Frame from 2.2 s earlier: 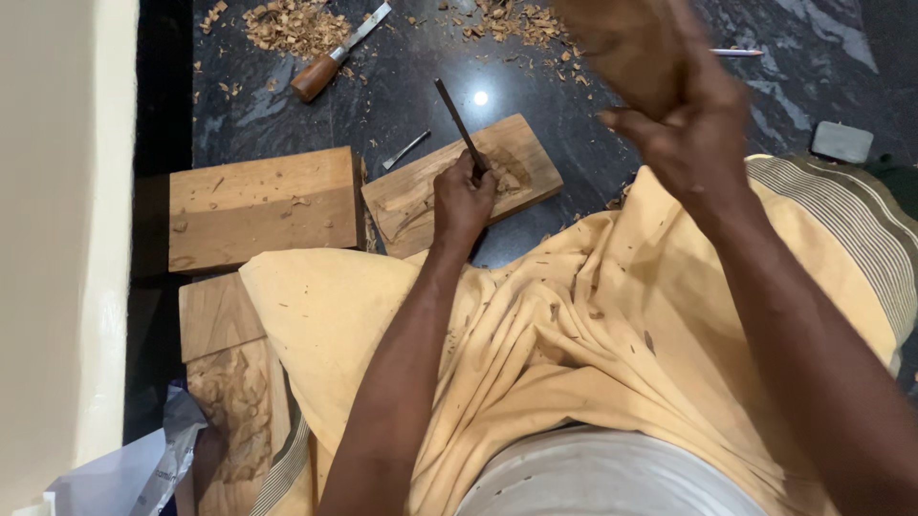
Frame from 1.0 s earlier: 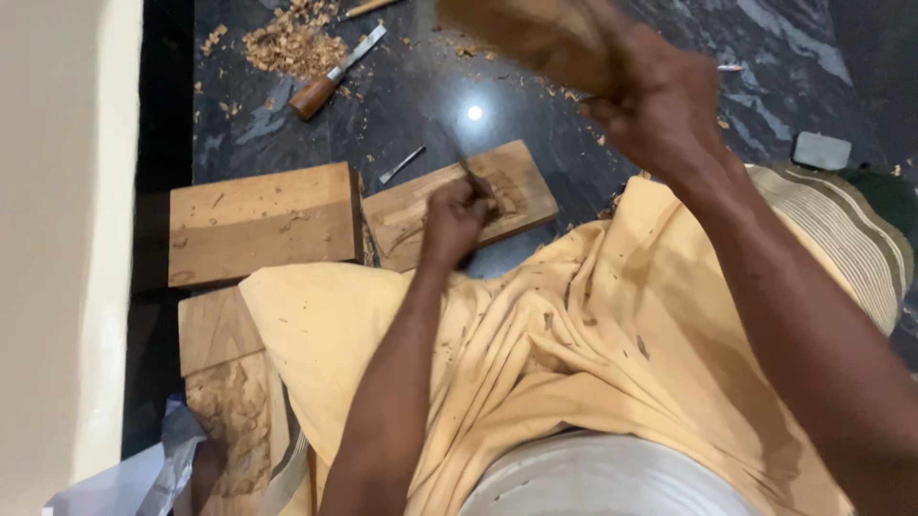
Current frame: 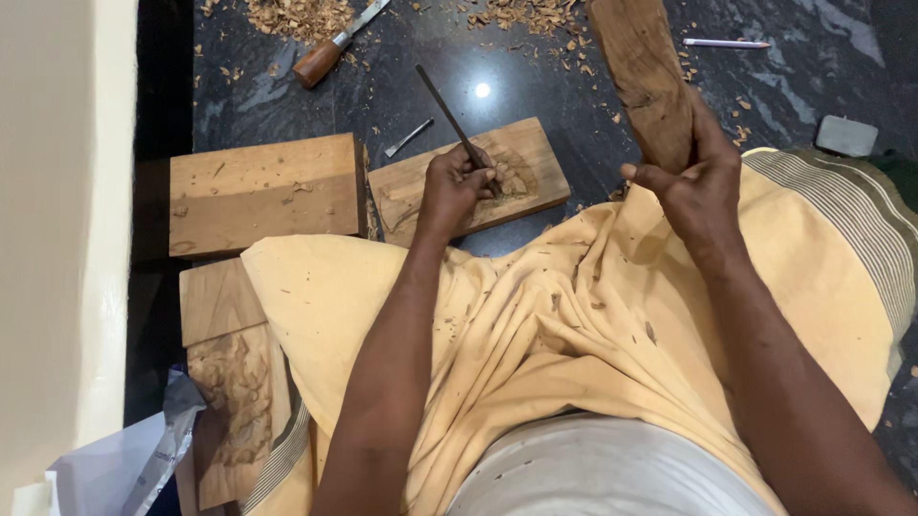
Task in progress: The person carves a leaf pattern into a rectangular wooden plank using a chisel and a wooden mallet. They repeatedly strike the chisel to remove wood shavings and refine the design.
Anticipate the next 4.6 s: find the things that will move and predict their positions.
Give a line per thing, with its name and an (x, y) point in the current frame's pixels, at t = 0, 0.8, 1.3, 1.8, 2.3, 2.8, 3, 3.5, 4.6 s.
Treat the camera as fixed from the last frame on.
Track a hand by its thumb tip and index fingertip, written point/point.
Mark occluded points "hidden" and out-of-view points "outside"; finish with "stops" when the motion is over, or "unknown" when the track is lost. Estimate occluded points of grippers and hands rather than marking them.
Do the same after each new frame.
long dark metal chisel: (458, 130) (488, 130) (454, 132) (447, 133) (450, 126) (455, 122) (465, 118) (467, 123) (479, 142)
wooden block mallet: (647, 89) (616, 27) (586, 38) (673, 81) (658, 85) (643, 81) (601, 42) (490, 25) (500, 73)
right hand: (621, 171)/(673, 83) (580, 65)/(586, 19) (597, 105)/(623, 4) (631, 168)/(682, 92) (624, 173)/(668, 98) (611, 162)/(668, 67) (577, 111)/outside (569, 52)/(565, 23) (568, 78)/(533, 24)

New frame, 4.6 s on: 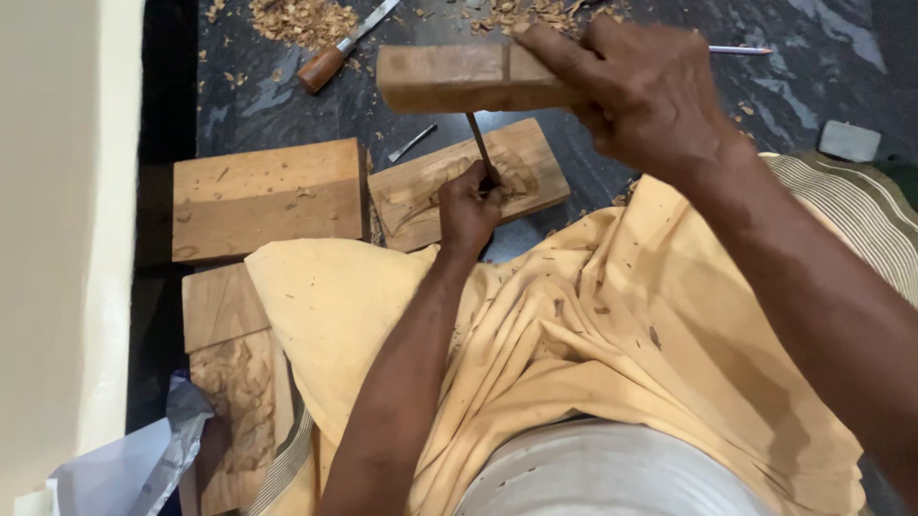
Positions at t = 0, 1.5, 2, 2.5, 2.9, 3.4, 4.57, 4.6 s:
long dark metal chisel: (480, 145) (472, 131) (465, 142) (483, 142) (447, 152) (440, 137) (457, 136) (457, 136)
wooden block mallet: (505, 77) (671, 86) (691, 64) (683, 61) (634, 85) (652, 113) (641, 120) (641, 120)
left hand: (497, 188)/(498, 179) (497, 181)/(497, 173) (496, 184)/(495, 176) (501, 186)/(502, 182) (477, 165)/(477, 160) (475, 175)/(477, 171) (482, 180)/(485, 174) (482, 180)/(486, 174)
right hand: (573, 83)/(540, 28) (620, 165)/(697, 72) (620, 131)/(692, 47) (610, 130)/(667, 55) (609, 171)/(669, 67) (624, 196)/(673, 115) (619, 202)/(673, 121) (619, 202)/(673, 122)

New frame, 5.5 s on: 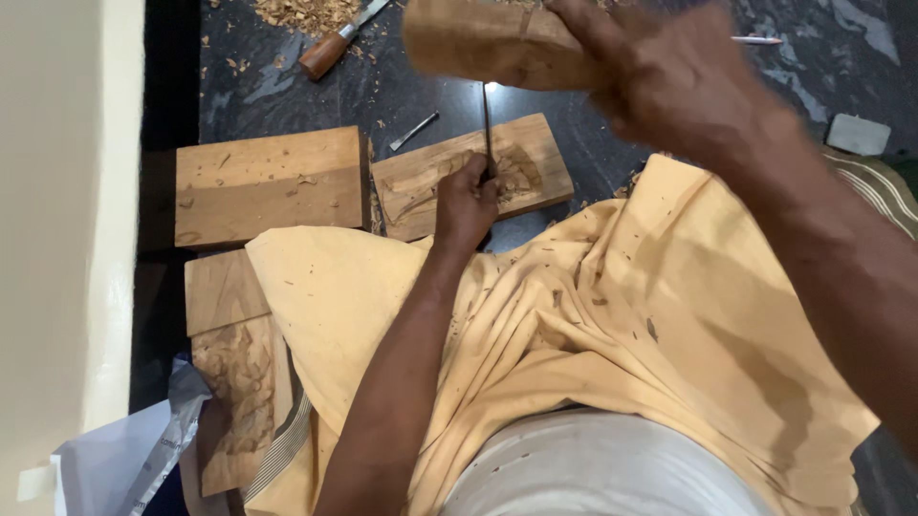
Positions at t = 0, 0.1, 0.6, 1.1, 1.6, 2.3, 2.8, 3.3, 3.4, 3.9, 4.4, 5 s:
long dark metal chisel: (488, 132) (486, 135) (451, 143) (436, 135) (444, 131) (445, 130) (458, 129) (472, 133) (475, 142) (476, 149) (425, 143) (446, 116)
wooden block mallet: (524, 46) (533, 26) (689, 60) (704, 87) (695, 88) (682, 92) (515, 30) (560, 23) (499, 56) (527, 88) (674, 109) (631, 120)
left hand: (491, 179)/(491, 175) (491, 180)/(492, 176) (486, 170)/(490, 165) (474, 173)/(475, 159) (478, 174)/(479, 162) (477, 173)/(480, 162) (480, 178)/(483, 171) (485, 183)/(486, 174) (487, 185)/(486, 178) (486, 192)/(485, 179) (456, 162)/(453, 150) (467, 166)/(469, 150)
right hand: (614, 29)/outside (599, 72)/(599, 20) (631, 133)/(694, 54) (652, 162)/(682, 130) (645, 167)/(677, 122) (630, 168)/(667, 124) (556, 60)/(550, 30) (586, 46)/(586, 48) (595, 66)/(579, 41) (599, 108)/(585, 42) (636, 186)/(660, 163) (605, 196)/(626, 170)

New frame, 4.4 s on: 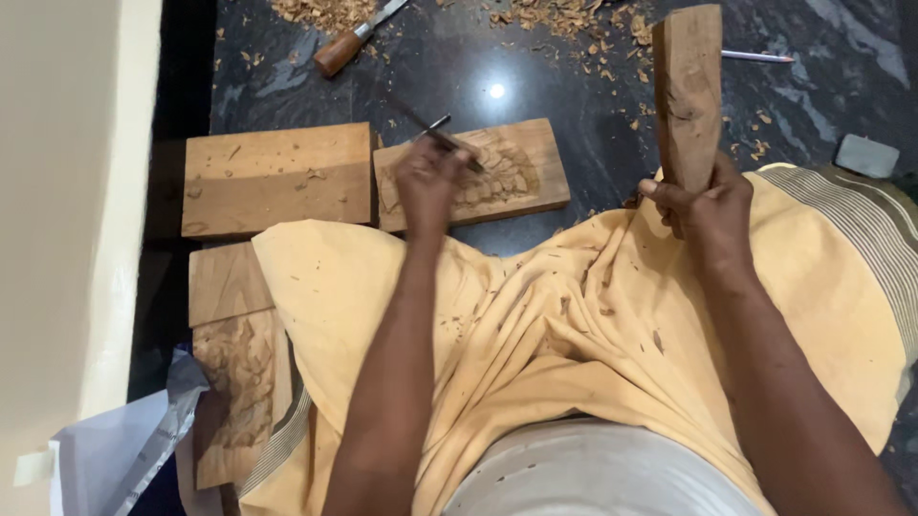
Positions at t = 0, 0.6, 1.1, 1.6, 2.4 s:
long dark metal chisel: (435, 133) (457, 107) (471, 103) (480, 103) (510, 134)
wooden block mallet: (688, 109) (644, 119) (636, 124) (659, 55) (555, 31)
left hand: (465, 154)/(463, 142) (476, 159)/(478, 143) (479, 171)/(486, 154) (482, 171)/(488, 160) (479, 180)/(495, 160)
right hand: (646, 186)/(671, 163) (615, 195)/(637, 169) (609, 196)/(632, 170) (610, 147)/(652, 93) (603, 76)/(618, 11)

